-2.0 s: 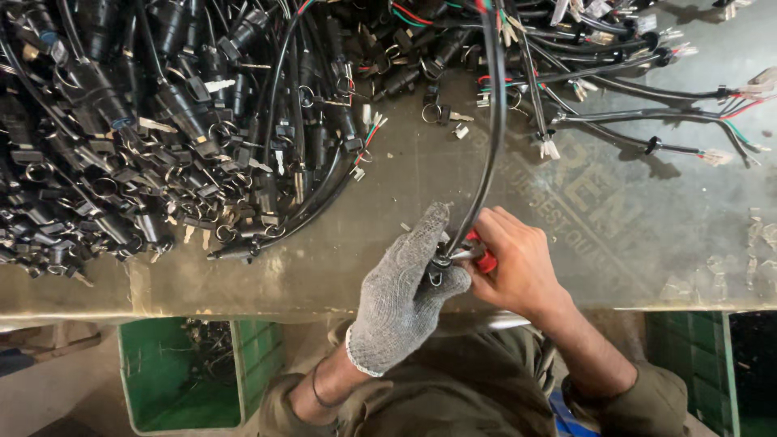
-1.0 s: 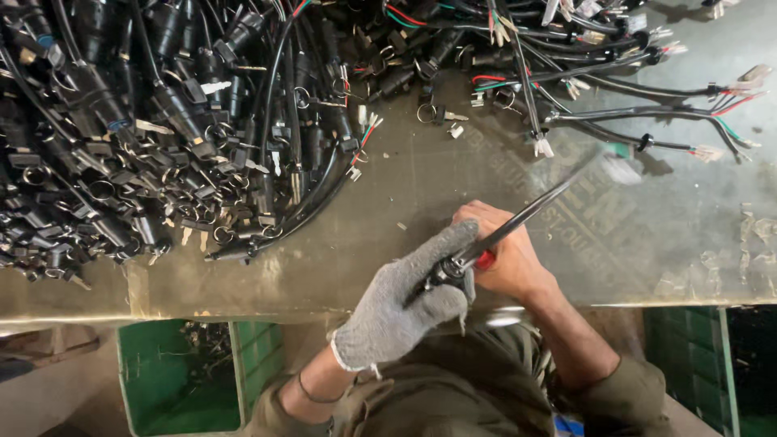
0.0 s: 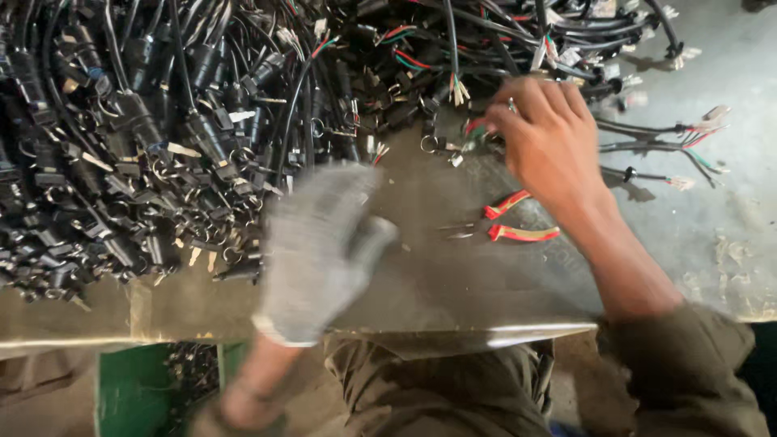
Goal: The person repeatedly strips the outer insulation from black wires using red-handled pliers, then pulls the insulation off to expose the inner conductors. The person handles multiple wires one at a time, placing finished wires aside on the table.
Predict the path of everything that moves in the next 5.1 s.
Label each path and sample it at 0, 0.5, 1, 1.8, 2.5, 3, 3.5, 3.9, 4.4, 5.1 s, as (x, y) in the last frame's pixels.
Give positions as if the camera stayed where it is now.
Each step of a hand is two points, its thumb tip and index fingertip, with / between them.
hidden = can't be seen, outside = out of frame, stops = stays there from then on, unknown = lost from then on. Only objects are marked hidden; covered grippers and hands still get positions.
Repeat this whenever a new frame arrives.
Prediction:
black cable with key switch: (534, 112) (476, 221) (439, 254) (564, 316) (369, 220) (356, 237) (353, 247) (356, 242) (355, 265) (370, 207)
left hand: (373, 224)/(349, 171) (433, 280)/(435, 265) (442, 252)/(459, 240) (521, 334)/(536, 324) (430, 235)/(428, 213) (445, 252)/(443, 232) (454, 244)/(447, 223) (461, 261)/(442, 207) (464, 275)/(457, 253) (455, 261)/(454, 233)
right hand: (501, 136)/(489, 126) (484, 237)/(467, 243) (438, 293)/(421, 298) (648, 265)/(590, 292) (453, 262)/(464, 222) (471, 256)/(471, 225) (476, 255)/(470, 225) (470, 266)/(470, 235) (470, 278)/(469, 245) (478, 270)/(465, 243)

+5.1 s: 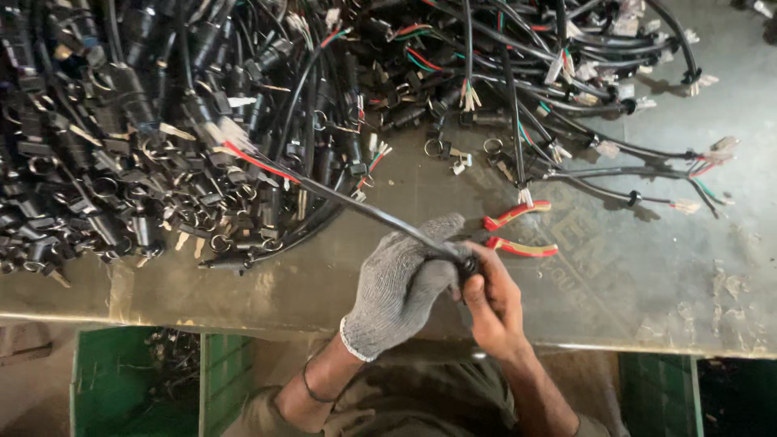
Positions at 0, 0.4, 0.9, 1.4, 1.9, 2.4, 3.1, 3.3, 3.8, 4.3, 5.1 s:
red-handled pliers: (503, 232) (503, 232) (503, 232) (503, 232) (552, 250) (476, 273) (473, 284) (464, 290) (472, 290) (482, 239) (482, 239)
black cable with key switch: (367, 210) (347, 267) (367, 303) (410, 145) (536, 183) (532, 208) (539, 200) (547, 206) (518, 213) hidden hidden
black cable with key switch: (601, 171) (601, 171) (601, 171) (601, 171) (601, 171) (601, 171) (601, 171) (601, 171) (601, 171) (601, 171) (460, 174)
left hand: (449, 273)/(451, 245) (463, 292)/(477, 245) (446, 321)/(461, 298) (426, 255)/(434, 221) (437, 281)/(457, 258) (435, 294)/(449, 245) (432, 291)/(432, 244) (427, 290)/(432, 241) (445, 324)/(452, 258) (243, 132)/(178, 50) (447, 271)/(432, 214)
right hand: (471, 283)/(460, 253) (467, 281)/(460, 260) (452, 304)/(429, 289) (443, 279)/(463, 228) (488, 249)/(491, 236) (443, 263)/(478, 258) (461, 290)/(479, 273) (448, 298)/(461, 273) (454, 286)/(457, 269) (578, 198)/(592, 184) (472, 245)/(513, 194)

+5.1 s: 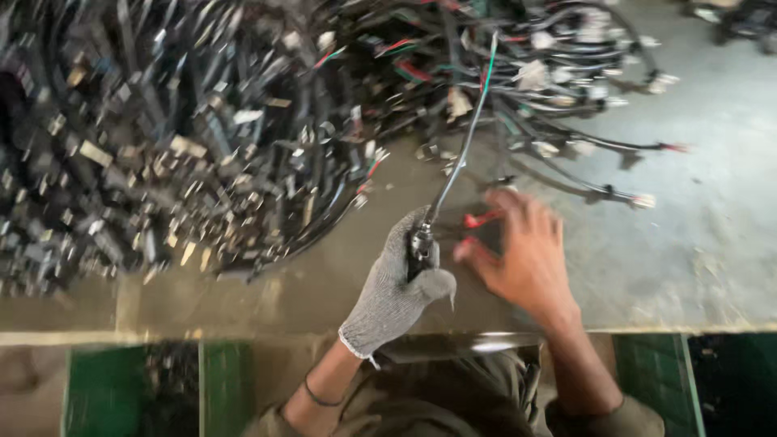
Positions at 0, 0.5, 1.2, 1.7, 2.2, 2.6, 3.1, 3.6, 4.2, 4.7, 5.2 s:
red-handled pliers: (478, 232) (494, 284) (482, 288) (480, 240) (487, 237) stops
black cable with key switch: (453, 176) (510, 191) (556, 245) hidden hidden hidden hidden hidden hidden hidden hidden
large heap of switches with keys: (170, 146) (170, 146) (170, 146) (170, 146) (170, 146) (170, 146) (120, 116) (130, 120) (84, 128) (54, 113) (68, 119)
tangled pile of black switch cables: (492, 73) (492, 73) (492, 73) (492, 73) (483, 60) (482, 50) (482, 35) (488, 33) (471, 39) (483, 30) (490, 27)
curved black cable with key switch: (316, 234) (316, 234) (316, 234) (316, 234) hidden hidden hidden (313, 233) (266, 270) stops
left hand: (449, 266)/(430, 214) (457, 310)/(443, 239) (455, 319)/(456, 260) (220, 235)/(174, 189) (412, 207)/(401, 154) (390, 178)/(380, 143) (392, 151)/(379, 114) (350, 143)/(344, 128) (253, 156)/(248, 151) (239, 141)/(243, 123) (407, 202)/(400, 153)
right hand: (470, 242)/(504, 191) (475, 289)/(469, 280) (455, 273)/(467, 257) (454, 241)/(481, 203) (400, 86)/outside (456, 105)/outside (491, 77)/outside (495, 78)/outside (504, 84)/outside (494, 78)/outside (485, 62)/outside

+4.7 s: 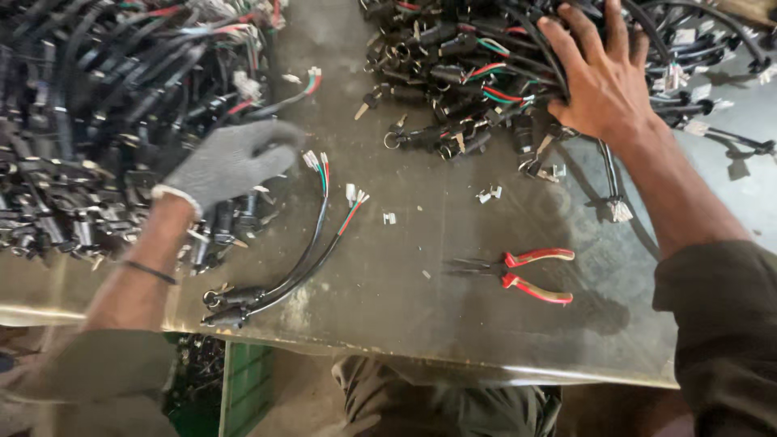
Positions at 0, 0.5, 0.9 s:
tangled pile of black switch cables: (534, 67) (538, 63) (524, 36)
left hand: (284, 156)/(289, 137) (439, 226)/(436, 177) (461, 186)/(471, 126)
right hand: (541, 106)/(535, 9) (534, 91)/outside (526, 130)/(542, 19)

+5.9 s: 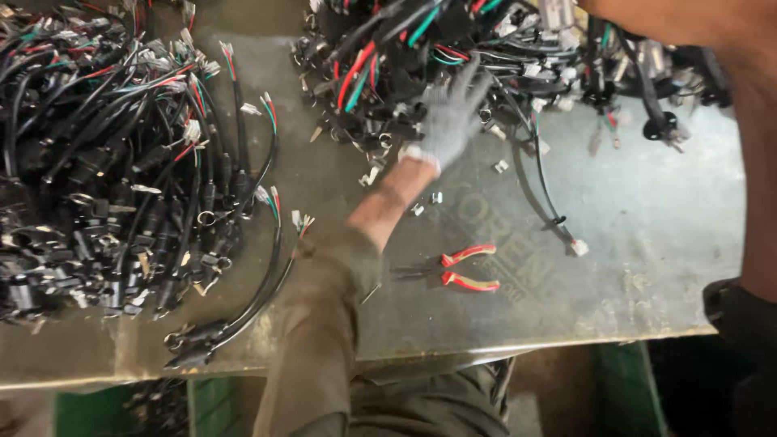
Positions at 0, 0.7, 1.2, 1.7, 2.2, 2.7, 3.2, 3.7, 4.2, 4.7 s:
black cable with key switch: hidden (456, 205) (456, 205) (515, 225) (355, 354) (439, 266) (523, 354) (366, 278) (348, 345) (344, 286)
tangled pile of black switch cables: (425, 79) (435, 127) (439, 160) stops
left hand: (507, 132)/(511, 75) (400, 281)/(397, 255) (386, 241)/(377, 194) (472, 274)/(471, 244) (435, 310)/(452, 297) (433, 286)/(444, 269) (501, 381)/(501, 365) (413, 299)/(408, 282) (432, 324)/(420, 299) (427, 319)/(424, 298)

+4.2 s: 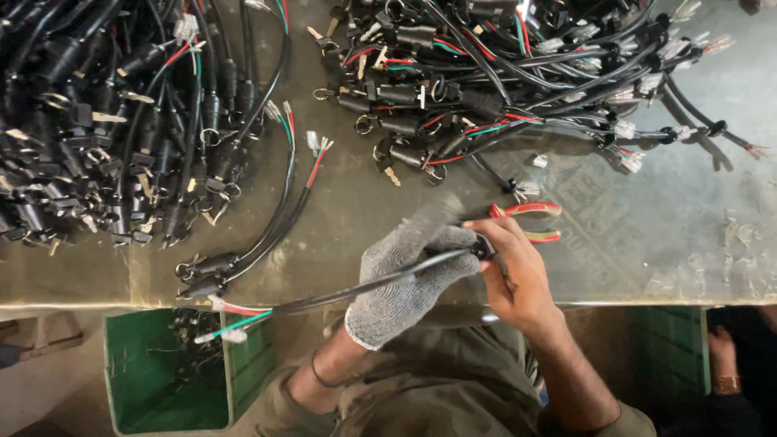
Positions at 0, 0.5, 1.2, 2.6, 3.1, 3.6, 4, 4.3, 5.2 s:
red-handled pliers: (517, 222) (517, 222) (517, 222) (512, 239) (491, 255) (482, 265) (481, 261) (472, 261) (481, 277)
black cable with key switch: (370, 285) (368, 221) (334, 273) (564, 190) (569, 199) (579, 199) (572, 192) (566, 218) (588, 259)
left hand: (471, 266)/(458, 235) (464, 261)/(462, 235) (459, 300)/(463, 288) (479, 291)/(473, 219) (464, 296)/(459, 216) (455, 282)/(449, 223) (441, 261)/(449, 211) (454, 290)/(451, 223) (461, 304)/(475, 247)
right hand: (485, 261)/(476, 227) (477, 262)/(470, 236) (466, 289)/(443, 275) (500, 261)/(496, 230) (483, 267)/(484, 245) (478, 272)/(481, 250) (469, 271)/(480, 246) (461, 262)/(472, 245) (452, 259)/(472, 251)

